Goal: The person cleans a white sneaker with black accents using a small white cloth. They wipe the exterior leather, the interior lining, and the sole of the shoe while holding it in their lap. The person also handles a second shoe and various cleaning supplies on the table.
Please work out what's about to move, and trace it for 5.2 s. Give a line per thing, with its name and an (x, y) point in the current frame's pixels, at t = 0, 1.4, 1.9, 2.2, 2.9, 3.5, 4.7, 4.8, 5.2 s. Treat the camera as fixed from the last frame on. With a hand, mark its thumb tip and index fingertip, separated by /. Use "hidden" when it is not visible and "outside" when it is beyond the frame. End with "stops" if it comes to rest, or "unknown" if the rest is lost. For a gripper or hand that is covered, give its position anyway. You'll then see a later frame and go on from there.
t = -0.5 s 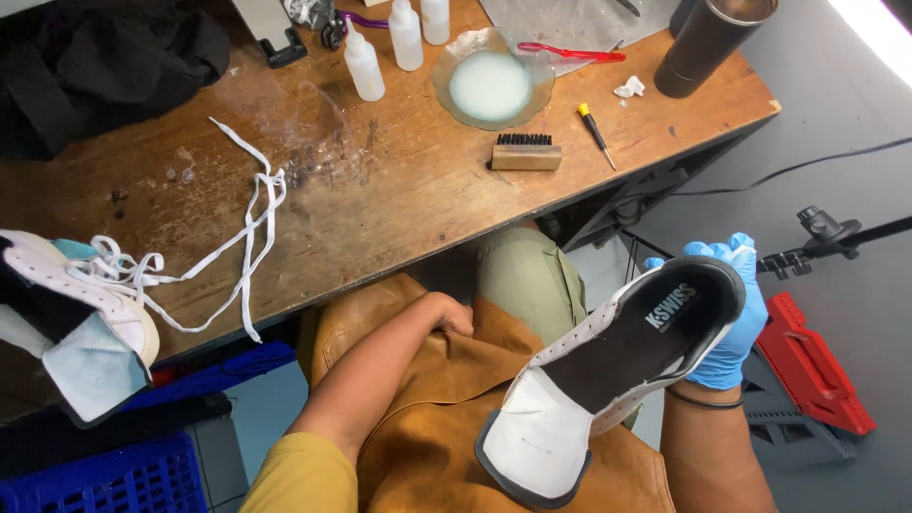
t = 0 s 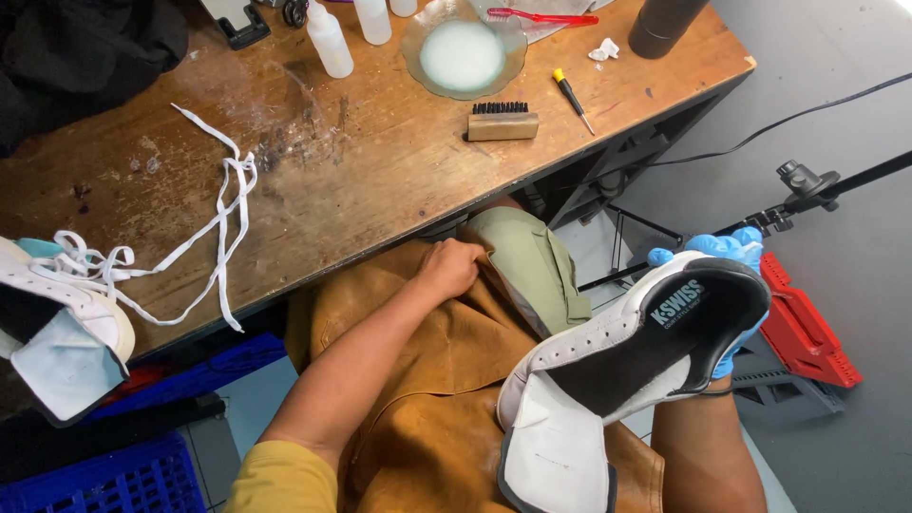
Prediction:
white sneaker with black accents, unlaced: (627, 363) (358, 147) (315, 215) (310, 239) (280, 259) (344, 291) (361, 290) (358, 288) (343, 269)
translucent plastic squeeze bottle: (329, 43) (329, 43) (329, 43) (330, 46) (341, 92) (431, 155) (361, 173) (328, 111) (299, 49)
small white cloth: (751, 248) (354, 47) outside outside (358, 17) (408, 95) (358, 72) (345, 17) (329, 56)
left hand: (473, 260)/(484, 268) (357, 141)/(349, 174) (296, 185)/(309, 177) (296, 218)/(293, 233) (262, 286)/(284, 266) (289, 315)/(306, 298) (298, 267)/(326, 244) (292, 257)/(324, 234) (275, 240)/(315, 212)
right hand: (738, 285)/(722, 288) (353, 45)/(347, 54) outside outside (358, 22)/(353, 9) (418, 94)/(405, 89) (358, 79)/(351, 64) (342, 24)/(341, 8) (288, 7)/outside

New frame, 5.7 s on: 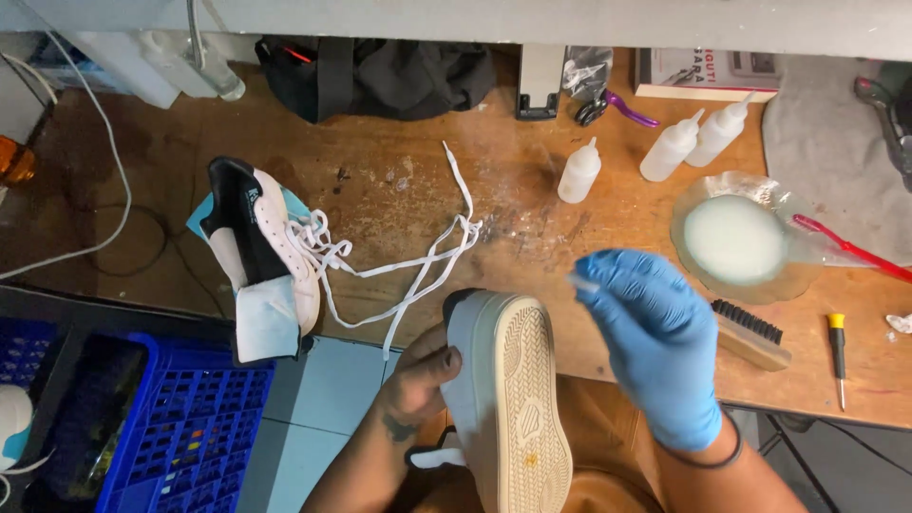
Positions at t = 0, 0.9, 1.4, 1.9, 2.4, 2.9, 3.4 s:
white sneaker with black accents, unlaced: (510, 406) (512, 395) (517, 394) (517, 395) (519, 391) (519, 390) (528, 404)
small white cloth: (581, 284) (550, 315) (557, 312) (563, 314) (563, 306) (562, 308) hidden
left hand: (456, 356)/(485, 328) (491, 368)/(525, 331) (491, 372)/(521, 331) (489, 372)/(517, 329) (492, 370)/(522, 334) (487, 361)/(514, 319) (486, 349)/(524, 313)
right hand: (578, 293)/(583, 274) (561, 343)/(553, 326) (578, 322)/(567, 314) (581, 313)/(568, 310) (583, 306)/(571, 303) (577, 317)/(564, 315) (577, 342)/(562, 328)

